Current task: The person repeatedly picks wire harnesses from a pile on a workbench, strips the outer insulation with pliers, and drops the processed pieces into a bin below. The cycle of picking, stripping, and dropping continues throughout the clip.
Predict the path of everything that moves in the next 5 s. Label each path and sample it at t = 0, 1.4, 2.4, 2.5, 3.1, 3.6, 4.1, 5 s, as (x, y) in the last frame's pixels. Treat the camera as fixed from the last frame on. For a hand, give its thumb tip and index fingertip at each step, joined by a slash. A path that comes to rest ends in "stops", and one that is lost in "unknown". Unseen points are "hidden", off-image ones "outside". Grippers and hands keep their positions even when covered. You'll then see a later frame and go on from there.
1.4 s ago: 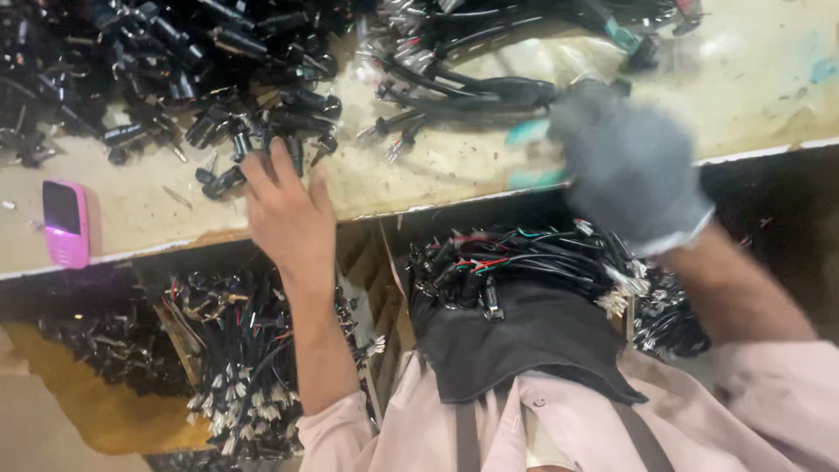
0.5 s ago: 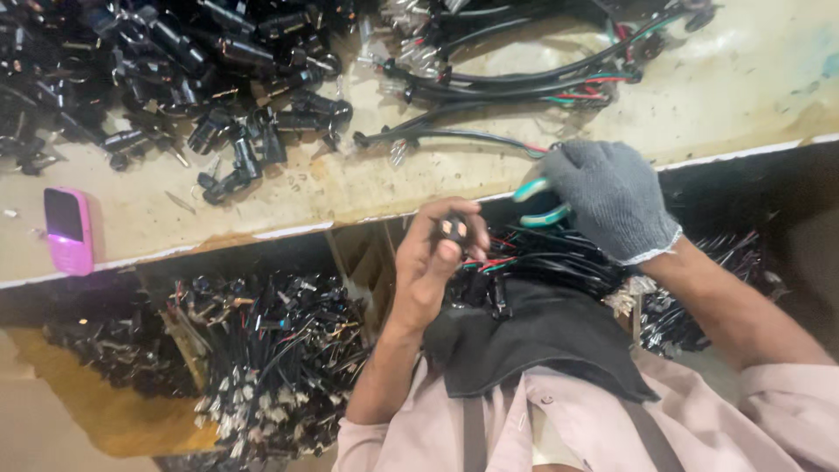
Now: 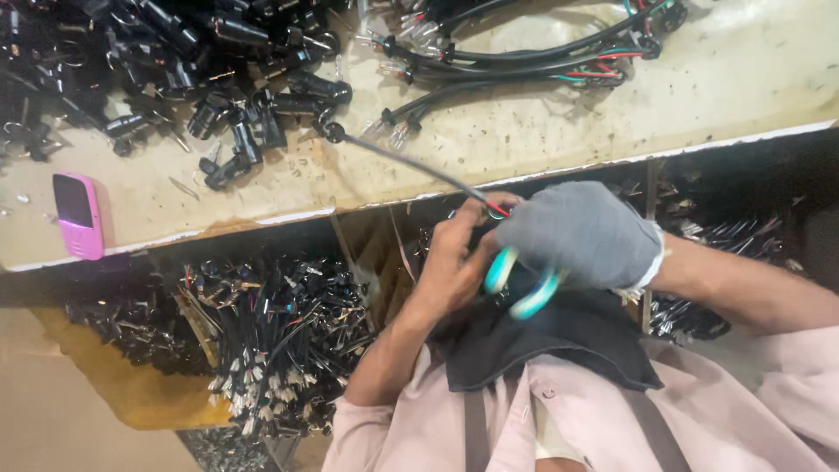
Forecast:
teal-handled pliers: (522, 279) (555, 161) (599, 234) (753, 202) (592, 100) (540, 149) (571, 136) (540, 312)
black wire harness: (505, 73) (482, 101) (485, 118) (477, 128) (561, 245) hidden hidden hidden
black wire harness: hidden hidden hidden hidden (475, 68) (471, 76) (478, 70) (464, 147)
black ignition lock barrel: hidden (324, 83) (494, 237) (488, 241) (481, 239) hidden hidden hidden
black ignition lock barrel: hidden hidden (286, 111) (286, 111) (286, 111) (286, 111) (317, 154) (490, 246)
left hand: (511, 232)/(514, 202) (309, 105)/(306, 84) (516, 249)/(516, 219) (516, 257)/(515, 228) (495, 280)/(505, 230) (302, 120)/(283, 86) (351, 145)/(322, 137) (494, 251)/(511, 223)
right hand: (532, 245)/(519, 231) (581, 153)/(584, 126) (551, 236)/(559, 219) (606, 235)/(609, 221) (613, 94)/(618, 75) (555, 147)/(564, 135) (560, 147)/(578, 115) (537, 290)/(539, 273)

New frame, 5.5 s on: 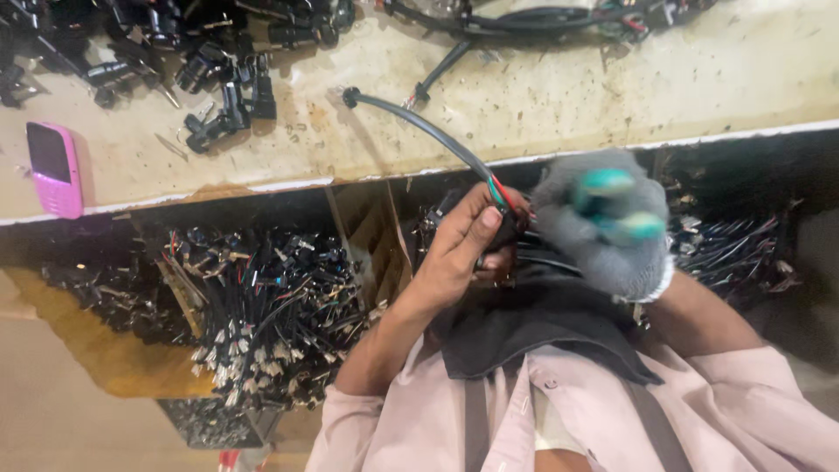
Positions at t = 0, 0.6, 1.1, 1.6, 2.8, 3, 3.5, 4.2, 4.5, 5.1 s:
teal-handled pliers: (613, 207) (587, 231) (722, 152) (582, 99) (604, 200) (529, 263) (741, 199) (593, 101) (675, 86) (536, 159)
black wire harness: (435, 132) (443, 131) (467, 164) (567, 246) hidden hidden hidden hidden hidden hidden
black wire harness: hidden hidden hidden (508, 34) (580, 82) (515, 110) (490, 141) (584, 301) (586, 272) (586, 272)
black wire harness: hidden hidden hidden hidden (508, 56) (508, 56) (508, 56) (493, 69) (471, 83) (449, 115)
black ignition lock barrel: (501, 229) (511, 232) (525, 243) (472, 276) hidden hidden hidden hidden hidden hidden
black ignition lock barrel: hidden hidden hidden hidden (491, 217) (485, 226) (507, 252) (479, 296) (476, 283) (476, 283)
left hand: (497, 214)/(517, 212) (498, 222)/(518, 219) (535, 258)/(538, 215) (303, 106)/(297, 64) (508, 234)/(514, 195) (514, 235)/(516, 192) (528, 258)/(529, 219) (472, 267)/(485, 234) (336, 3)/outside (506, 210)/(518, 187)
right hand: (550, 217)/(544, 203) (558, 225)/(555, 214) (648, 178)/(641, 189) (577, 83)/(603, 64) (542, 206)/(546, 199) (531, 239)/(526, 224) (604, 205)/(598, 196) (603, 91)/(612, 73) (623, 97)/(629, 63) (561, 149)/(553, 124)

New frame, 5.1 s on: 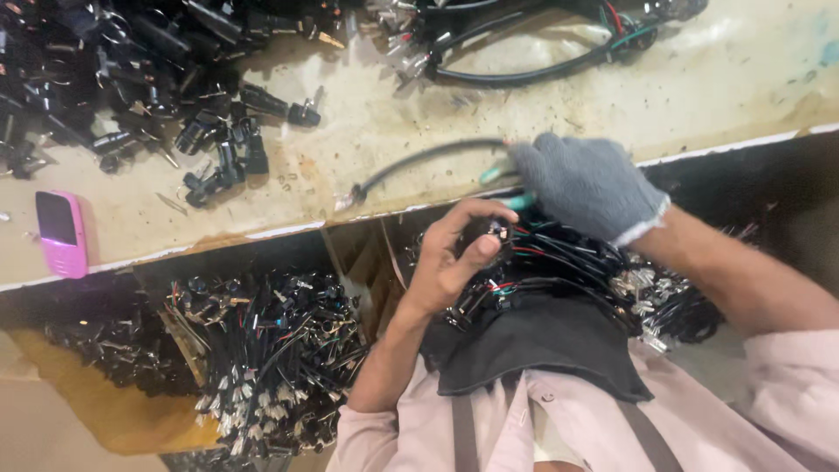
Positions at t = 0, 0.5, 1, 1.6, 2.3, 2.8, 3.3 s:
teal-handled pliers: (514, 187) (562, 218) (616, 137) (583, 150) (608, 194) (712, 226) (522, 10)
black wire harness: (429, 153) (414, 163) (590, 216) hidden hidden hidden hidden
black wire harness: hidden hidden hidden (481, 131) (476, 106) (443, 169) (567, 248)
black ignition lock barrel: hidden hidden hidden (290, 56) (496, 232) (504, 249) hidden
left hand: (488, 239)/(498, 216) (507, 233)/(504, 207) (505, 272)/(516, 213) (308, 73)/(279, 51) (505, 235)/(524, 200) (515, 252)/(518, 224) (478, 270)/(484, 222)
right hand: (536, 177)/(526, 155) (538, 215)/(542, 218) (584, 134)/(592, 123) (595, 156)/(594, 134) (550, 202)/(547, 178) (594, 245)/(589, 220) (531, 45)/outside

